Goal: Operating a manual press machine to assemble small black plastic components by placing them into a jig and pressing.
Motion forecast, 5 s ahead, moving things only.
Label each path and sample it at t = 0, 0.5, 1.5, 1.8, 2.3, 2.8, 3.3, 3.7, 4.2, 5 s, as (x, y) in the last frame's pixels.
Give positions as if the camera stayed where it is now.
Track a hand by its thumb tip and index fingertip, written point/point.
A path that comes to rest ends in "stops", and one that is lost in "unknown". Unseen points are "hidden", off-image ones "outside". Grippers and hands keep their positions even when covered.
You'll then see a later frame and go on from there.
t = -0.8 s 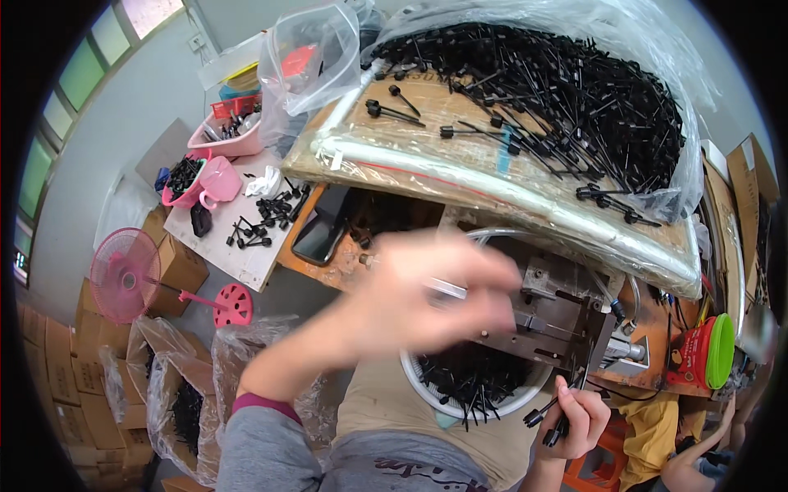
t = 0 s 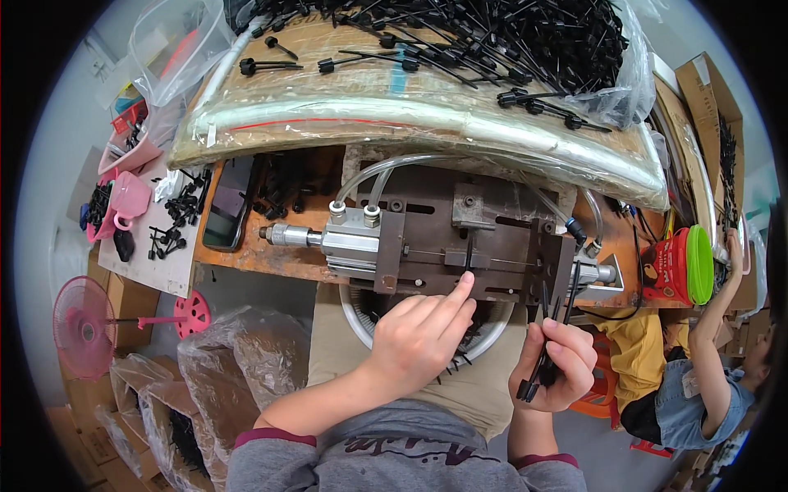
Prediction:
black plastic stem component: (509, 359) (510, 358) (489, 329) (496, 343) (469, 259) (469, 247) (469, 246) hidden hidden hidden
black plastic stem component: hidden hidden hidden hidden hidden hidden (520, 290) (487, 289) (469, 249) (469, 245)
bunch of black plastic stem components: (539, 363) (542, 320) (520, 277) (526, 301) (545, 308) (550, 306) (533, 310) (510, 304) (547, 345) (498, 316)
left hand: (464, 324)/(466, 303) (464, 313)/(465, 298) (474, 371)/(477, 347) (476, 389)/(491, 358) (458, 331)/(466, 308) (460, 314)/(465, 296) (459, 318)/(464, 299) (484, 359)/(502, 337) (459, 319)/(463, 300) (460, 315)/(463, 298)
right hand: (525, 328)/(545, 345) (515, 325)/(529, 326) (507, 315)/(509, 298) (515, 310)/(520, 295) (531, 314)/(545, 295) (541, 319)/(552, 292) (530, 317)/(535, 289) (501, 319)/(504, 294) (517, 350)/(551, 305) (473, 350)/(487, 331)

